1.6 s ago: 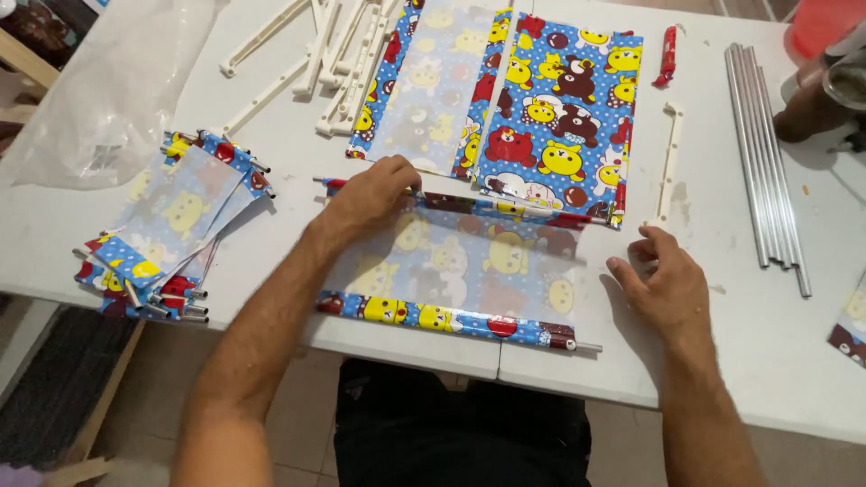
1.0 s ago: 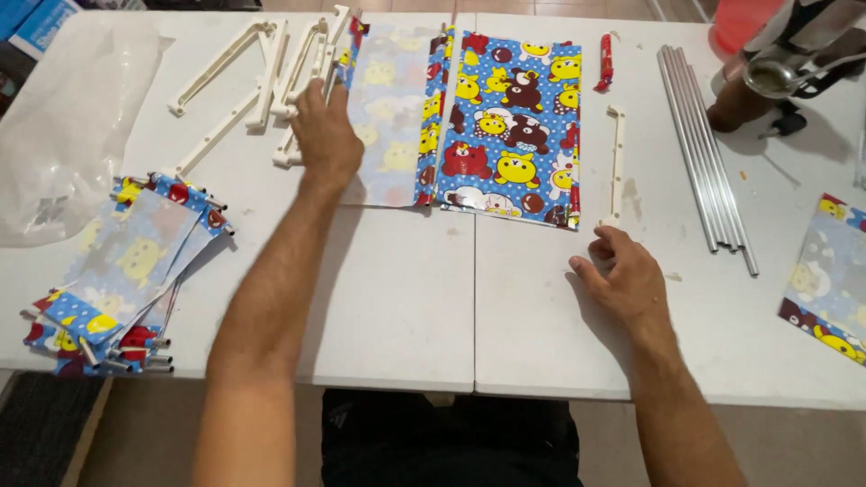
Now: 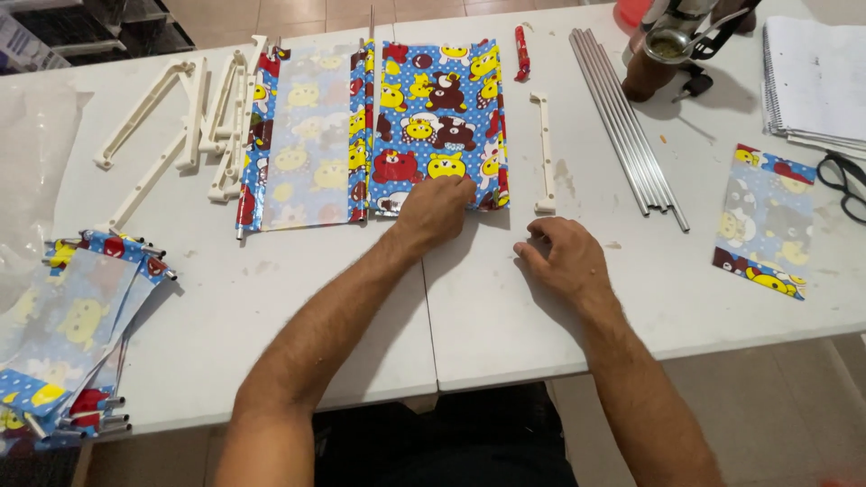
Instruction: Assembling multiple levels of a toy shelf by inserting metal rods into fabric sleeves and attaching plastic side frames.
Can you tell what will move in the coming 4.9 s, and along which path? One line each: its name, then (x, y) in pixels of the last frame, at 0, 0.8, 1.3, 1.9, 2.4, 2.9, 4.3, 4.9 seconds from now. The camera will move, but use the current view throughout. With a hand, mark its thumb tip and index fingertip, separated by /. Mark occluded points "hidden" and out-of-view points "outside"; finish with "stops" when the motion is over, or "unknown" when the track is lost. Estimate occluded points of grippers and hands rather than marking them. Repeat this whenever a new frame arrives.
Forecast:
large cartoon-print fabric panel: (437, 126) (438, 130) (438, 128) (392, 253) (380, 283) (364, 291) (310, 312) (312, 311)
long metal rod: hidden hidden hidden hidden (609, 118) (619, 99) (543, 204) (567, 202)
left hand: (462, 203)/(470, 194) (487, 209)/(501, 200) (454, 188)/(477, 168) (262, 222)/(255, 202) (391, 232)/(400, 217) (456, 230)/(455, 216) (363, 232)/(378, 236) (393, 229)/(389, 239)
right hand: (520, 238)/(532, 228) (520, 242)/(530, 231) (519, 242)/(534, 223) (510, 302)/(510, 245) (615, 180)/(625, 174) (634, 165)/(637, 164) (593, 192)/(611, 204) (588, 192)/(619, 192)

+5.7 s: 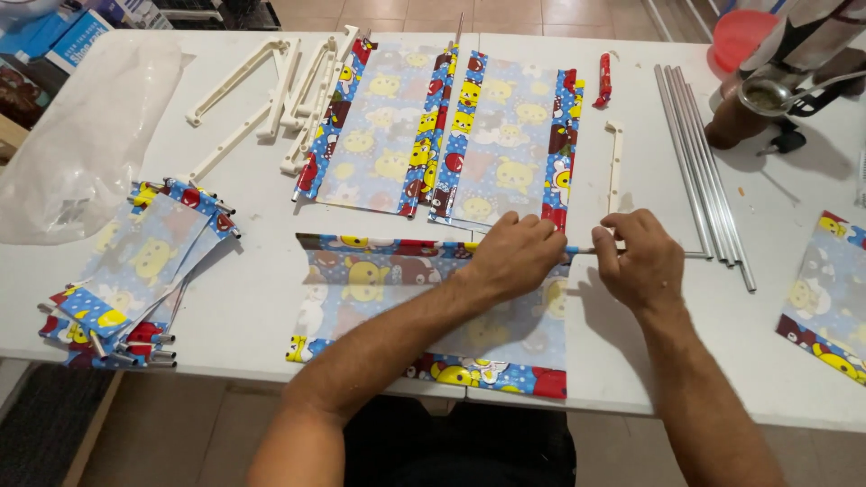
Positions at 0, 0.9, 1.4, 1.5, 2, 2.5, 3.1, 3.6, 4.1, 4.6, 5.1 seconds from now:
large cartoon-print fabric panel: (433, 311) (462, 291) (456, 279) (436, 269) (411, 242) (407, 237) (394, 216) (396, 219) (395, 219) (397, 220) (438, 242)
long metal rod: (582, 250) (566, 234) (475, 222) (450, 216) hidden hidden hidden hidden hidden hidden hidden
long metal rod: hidden hidden hidden hidden (683, 171) (712, 174) (650, 303) (644, 302) (648, 305) (656, 318) (578, 329)
left hand: (565, 251)/(555, 245) (541, 236)/(541, 234) (450, 226)/(448, 229) (437, 216)/(443, 220) (492, 336)/(502, 305) (490, 304)/(497, 302) (455, 269)/(456, 272) (459, 273)/(456, 274) (458, 273)/(457, 275) (473, 295)/(476, 287) (536, 317)/(533, 316)
right hand: (593, 224)/(604, 223) (584, 234)/(589, 230) (649, 206)/(656, 207) (683, 221)/(701, 213) (698, 243)/(705, 247) (704, 194)/(692, 177) (686, 316)/(686, 309) (674, 312)/(677, 308) (677, 316)/(681, 312) (668, 319)/(672, 325) (556, 352)/(575, 305)

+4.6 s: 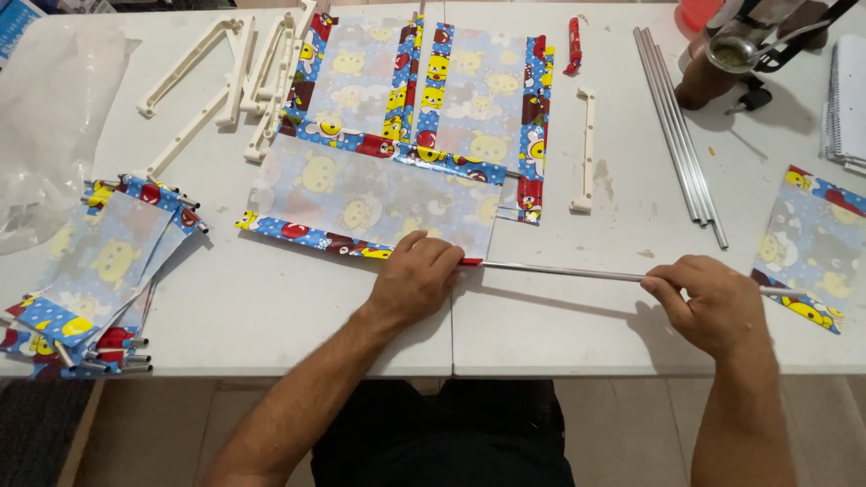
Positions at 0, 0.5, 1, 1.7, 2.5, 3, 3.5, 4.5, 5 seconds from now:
large cartoon-print fabric panel: (372, 196) (416, 217) (390, 223) (428, 241) (368, 109) (357, 98) stops
large cartoon-print fabric panel: (482, 108) (482, 108) (482, 108) (482, 108) (482, 108) (482, 108) (488, 119) (442, 233) (423, 237)
long metal rod: (636, 277) (562, 294) (550, 286) (568, 307) hidden hidden hidden hidden hidden
left hand: (455, 268)/(458, 259) (520, 285)/(516, 285) (475, 275)/(477, 275) (502, 288)/(495, 263) (290, 134)/(288, 109) (431, 164)/(437, 141) (491, 192)/(483, 190) (375, 251)/(387, 241) (437, 281)/(445, 271)
right hand: (648, 278)/(652, 283) (541, 318)/(557, 271) (629, 303)/(634, 288) (558, 305)/(547, 298) (592, 306)/(590, 265) (582, 299)/(583, 264) (579, 294)/(582, 263) (661, 182)/(681, 166) (673, 191)/(688, 189)

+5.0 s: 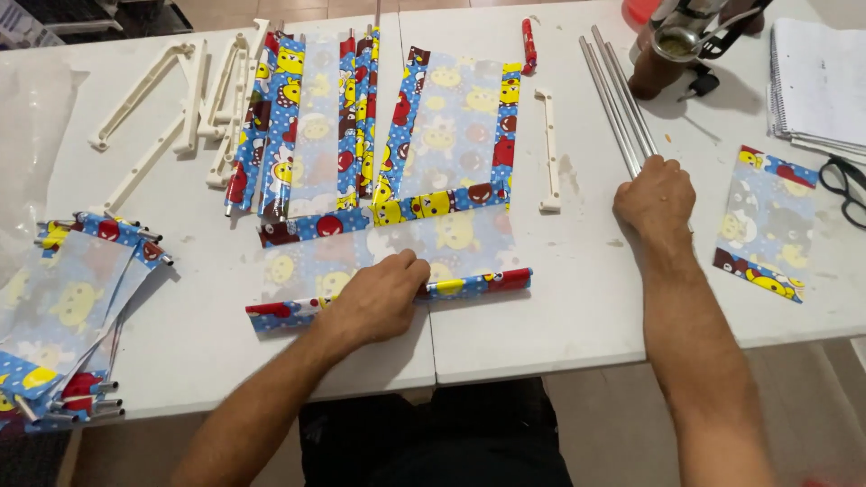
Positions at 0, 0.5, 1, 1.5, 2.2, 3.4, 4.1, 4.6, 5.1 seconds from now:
large cartoon-print fabric panel: (392, 254) (357, 257) (348, 248) (356, 240) (343, 242) (407, 186) stops
small cartoon-print fabric panel: (766, 222) (766, 222) (766, 222) (766, 222) (766, 222) (713, 305) (413, 315) (421, 332) (441, 309)
short metal rod: hidden hidden hidden (494, 259) (598, 162) (660, 394) (447, 344) (462, 264) (473, 240)
left hand: (411, 297)/(419, 286) (381, 311)/(385, 304) (379, 294)/(380, 296) (389, 294)/(380, 295) (368, 284)/(375, 287) (506, 299)/(509, 282) (393, 242)/(442, 232) (374, 228)/(439, 216) (351, 201)/(378, 186)
right hand: (633, 184)/(647, 181) (635, 184)/(648, 183) (530, 240)/(526, 226) (492, 263)/(479, 253) (647, 174)/(643, 170) (681, 362)/(679, 368) (442, 342)/(457, 305) (440, 262)/(438, 208) unknown

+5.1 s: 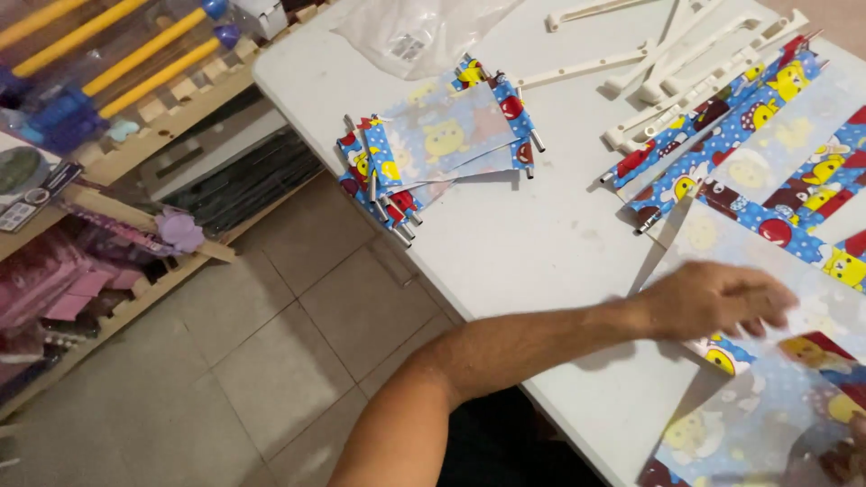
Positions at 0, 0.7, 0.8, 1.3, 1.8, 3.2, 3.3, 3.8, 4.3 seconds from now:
small cartoon-print fabric panel: (727, 464) (792, 480) stops
small cartoon-print fabric panel with rod: (444, 135) (439, 138) (440, 135) (550, 114) (753, 326) (772, 391) (771, 391) (758, 386) (748, 382)
short metal rod: (801, 430) (856, 423) (850, 419) (840, 414) outside outside outside outside outside
left hand: (780, 303)/(794, 301) (388, 141)/(373, 121) (378, 134)/(377, 114) (568, 56)/(584, 49) outside outside outside outside outside

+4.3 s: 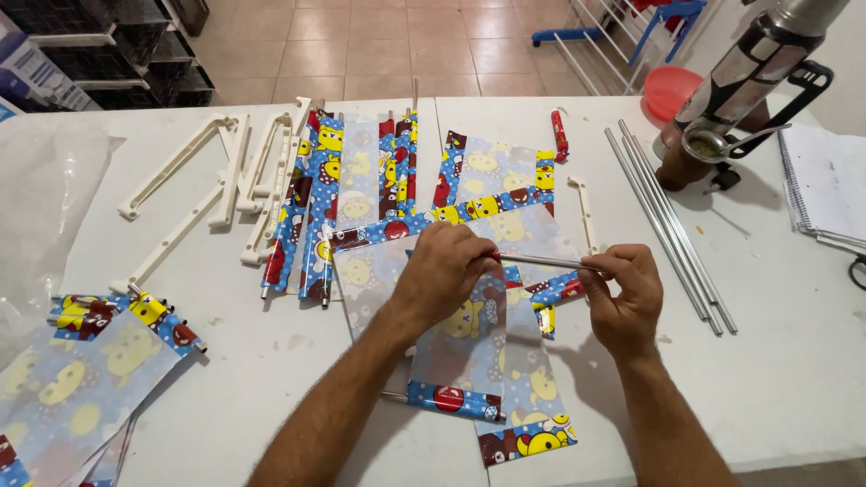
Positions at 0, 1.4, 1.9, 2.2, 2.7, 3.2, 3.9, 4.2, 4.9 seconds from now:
small cartoon-print fabric panel: (528, 379) (528, 379) (528, 379) (528, 379) (528, 379) (528, 379) (528, 379) (528, 379) (516, 357)
small cartoon-print fabric panel with rod: (460, 335) (452, 338) (451, 344) (473, 347) (492, 346) (334, 257) (86, 357) stops
short metal rod: (548, 261) (548, 278) (546, 289) (547, 306) hidden hidden hidden hidden hidden
left hand: (494, 260)/(497, 250) (500, 289)/(499, 280) (503, 292)/(497, 283) (533, 306)/(520, 295) (526, 288)/(513, 286) (261, 231)/(258, 206) (12, 426)/outside (399, 362)/(394, 326) (476, 297)/(475, 278)
right hand: (578, 265)/(581, 258) (585, 275)/(583, 267) (579, 288)/(580, 284) (550, 300)/(558, 287) (570, 306)/(571, 253) (581, 283)/(581, 246) (549, 287)/(557, 273) (520, 320)/(534, 293) (579, 268)/(589, 255)

